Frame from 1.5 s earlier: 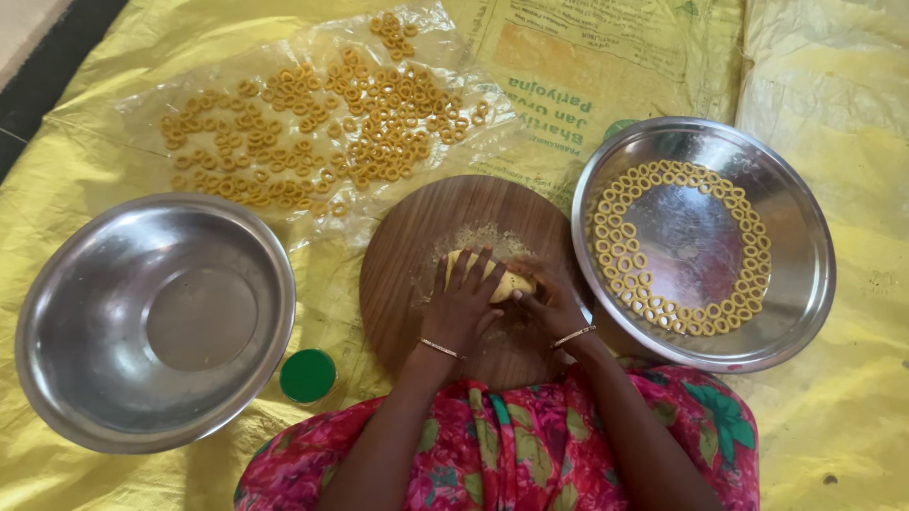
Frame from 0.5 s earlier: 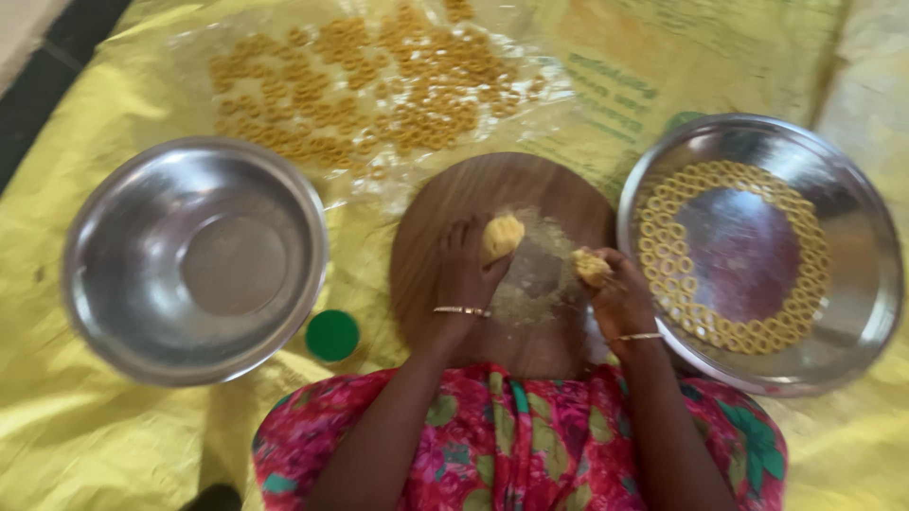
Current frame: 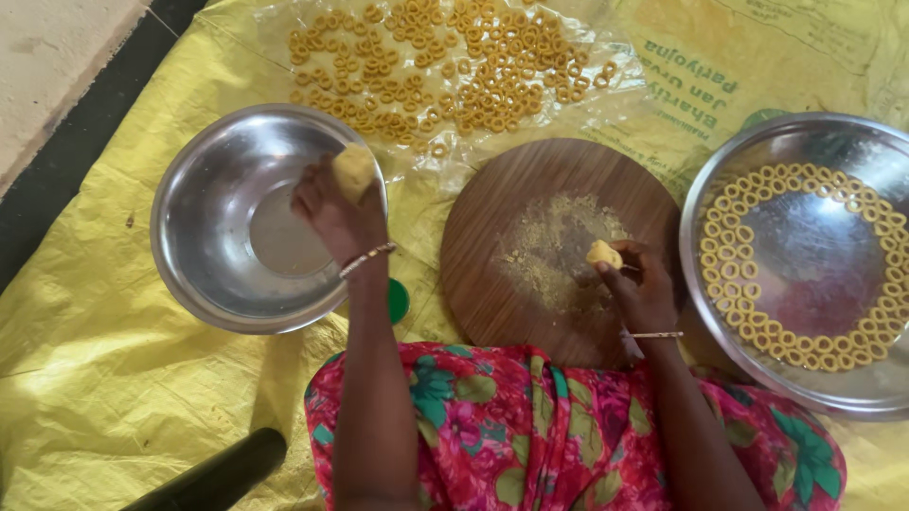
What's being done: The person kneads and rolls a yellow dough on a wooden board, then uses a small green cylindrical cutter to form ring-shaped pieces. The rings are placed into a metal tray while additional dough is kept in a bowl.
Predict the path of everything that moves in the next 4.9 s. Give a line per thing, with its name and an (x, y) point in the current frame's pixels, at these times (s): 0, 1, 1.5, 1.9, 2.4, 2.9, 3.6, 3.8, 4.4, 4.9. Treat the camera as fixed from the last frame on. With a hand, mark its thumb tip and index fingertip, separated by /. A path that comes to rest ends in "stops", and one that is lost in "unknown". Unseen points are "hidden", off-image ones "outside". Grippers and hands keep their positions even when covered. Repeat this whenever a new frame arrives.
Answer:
large yellow dough lump: (351, 170) (313, 188) stops
small yellow dough ball: (605, 257) (576, 295) stops
round green jar lid: (392, 301) (478, 261) (531, 236) (609, 259) (608, 264) (611, 268) (612, 261) (613, 259) (538, 230) (552, 229)
small clear jar of oil: hidden hidden (570, 248) (632, 264) (624, 271) (617, 274) (614, 268) (616, 268) (626, 260) (593, 257)
left hand: (377, 187)/(327, 156) (415, 295)/(403, 260) (558, 247)/(524, 195) (632, 269)/(603, 220) (634, 265)/(598, 236) (620, 305)/(626, 242) (603, 308)/(647, 236) (620, 296)/(632, 232) (557, 257)/(545, 201) (619, 291)/(564, 224)
right hand: (602, 265)/(616, 246) (583, 298)/(577, 276) (639, 268)/(629, 256) (654, 254)/(609, 238) (628, 252)/(594, 254) (641, 243)/(600, 245) (645, 243)/(602, 242) (647, 238)/(601, 238) (661, 240)/(605, 237) (635, 252)/(582, 231)

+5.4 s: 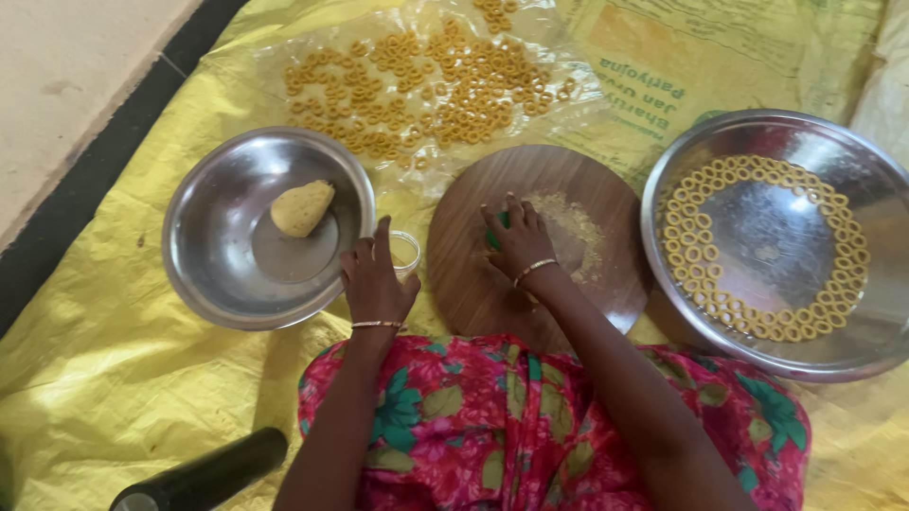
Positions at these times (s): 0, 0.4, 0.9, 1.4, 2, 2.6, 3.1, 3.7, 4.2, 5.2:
round green jar lid: (500, 230) (501, 228) (615, 257) (608, 264) (595, 264) (603, 267) (608, 267) (605, 277) (618, 266) (582, 202)
small clear jar of oil: (399, 253) (396, 274) (391, 280) (385, 288) stops
left hand: (414, 278)/(385, 219) (392, 278)/(382, 246) (414, 296)/(389, 246) (539, 324)/(546, 284) (515, 312)/(514, 278) (524, 316)/(521, 279) (527, 321)/(520, 280) (509, 326)/(502, 272) (547, 321)/(575, 265) (483, 267)/(489, 246)
right hand: (491, 258)/(485, 206) (495, 242)/(499, 208) (617, 249)/(616, 229) (603, 265)/(614, 249) (594, 261)/(603, 247) (596, 265)/(601, 251) (597, 260)/(602, 247) (596, 268)/(600, 254) (607, 265)/(613, 248) (599, 215)/(589, 197)

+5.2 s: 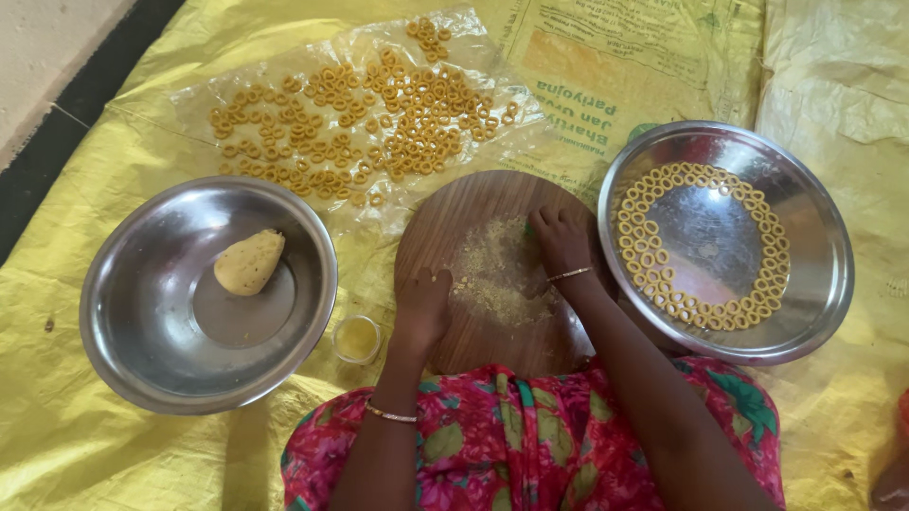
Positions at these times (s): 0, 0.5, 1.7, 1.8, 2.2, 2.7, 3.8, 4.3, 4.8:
round green jar lid: (535, 230) (535, 246) hidden hidden (514, 219) (522, 239) (523, 280) (518, 248) (516, 250)
right hand: (546, 239)/(536, 223) (533, 261)/(529, 249) (519, 298)/(515, 289) (517, 303)/(511, 289) (527, 225)/(516, 211) (513, 251)/(508, 234) (516, 294)/(513, 279) (530, 265)/(521, 244) (519, 317)/(512, 293)

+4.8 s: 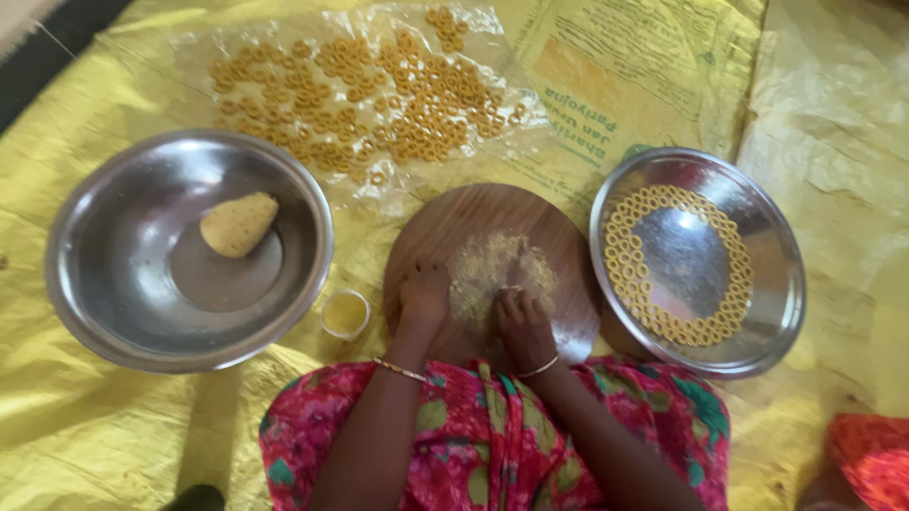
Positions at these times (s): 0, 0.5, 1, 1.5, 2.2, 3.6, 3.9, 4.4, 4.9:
round green jar lid: (515, 247) (512, 248) (494, 300) (500, 257) (500, 267) (497, 314) (466, 253) (494, 314) (477, 279)
right hand: (510, 312)/(507, 288) (502, 262)/(501, 241) (513, 313)/(491, 289) (493, 272)/(488, 247) (508, 283)/(500, 256) (511, 323)/(494, 298) (473, 258)/(464, 239) (501, 319)/(488, 299) (480, 288)/(473, 267)

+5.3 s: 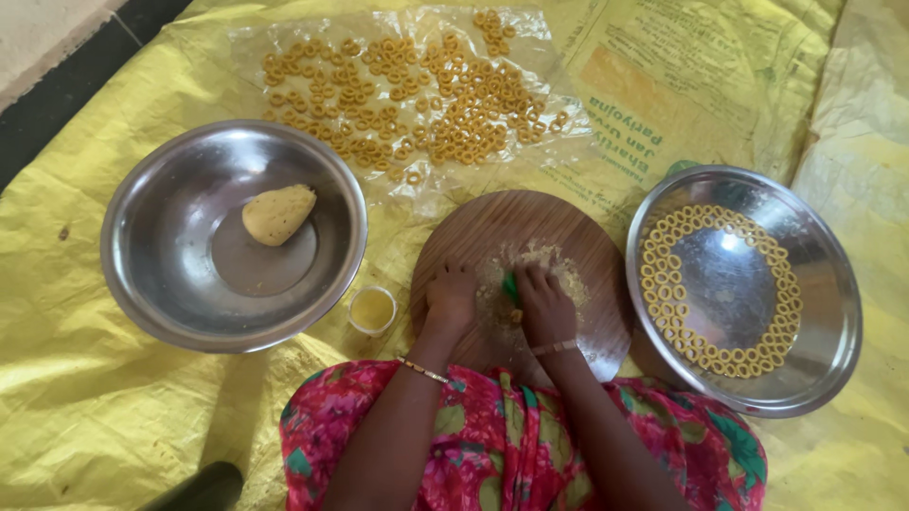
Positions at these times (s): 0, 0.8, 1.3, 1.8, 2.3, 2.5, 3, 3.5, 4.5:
small yellow dough ball: hidden hidden hidden hidden hidden hidden hidden (460, 290) (464, 248)
round green jar lid: (514, 285) (503, 277) (513, 318) (499, 300) (499, 292) (505, 295) (506, 300) (513, 328) (518, 307)
left hand: (465, 301)/(464, 273) (467, 293)/(464, 271) (466, 298)/(464, 274) (468, 297)/(465, 274) (470, 301)/(468, 275) (469, 301)/(466, 274) (479, 301)/(471, 275) (460, 314)/(428, 273) (473, 260)/(445, 232)
right hand: (530, 298)/(520, 270) (519, 290)/(512, 260) (523, 334)/(516, 305) (506, 313)/(497, 285) (510, 309)/(503, 279) (504, 308)/(502, 284) (517, 316)/(509, 286) (525, 334)/(509, 307) (521, 322)/(522, 289)

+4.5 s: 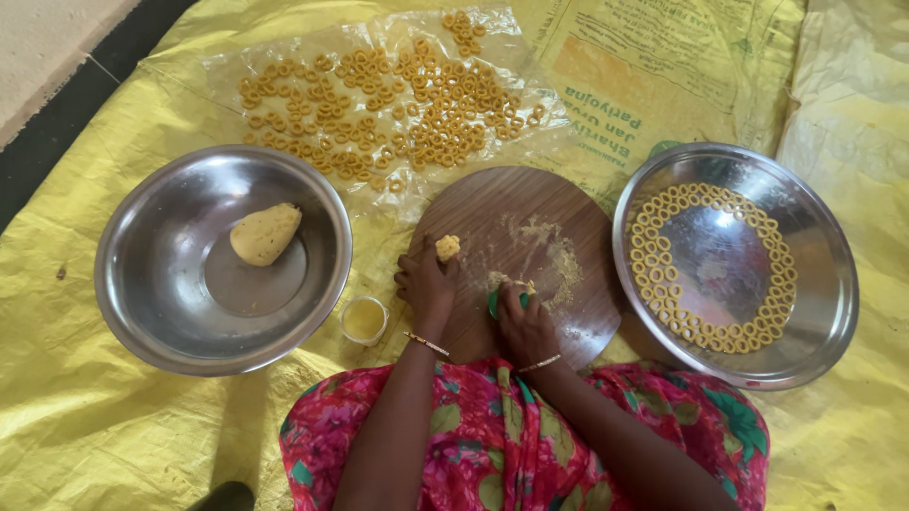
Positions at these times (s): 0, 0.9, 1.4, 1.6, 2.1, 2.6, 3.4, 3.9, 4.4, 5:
round green jar lid: (506, 302) (524, 296) (506, 290) (516, 298) (535, 223) (514, 256) (543, 222) (505, 273) (537, 241) (552, 229)
left hand: (458, 260)/(427, 235) (465, 281)/(425, 232) (462, 284)/(425, 236) (466, 285)/(427, 235) stops
right hand: (510, 317)/(508, 284) (520, 333)/(507, 295) (510, 312)/(492, 281) (504, 314)/(499, 290) (545, 232)/(549, 215) (525, 264)/(528, 244) (549, 233)/(552, 214) (521, 282)/(517, 259) (549, 251)/(549, 237) (560, 247)/(559, 224)

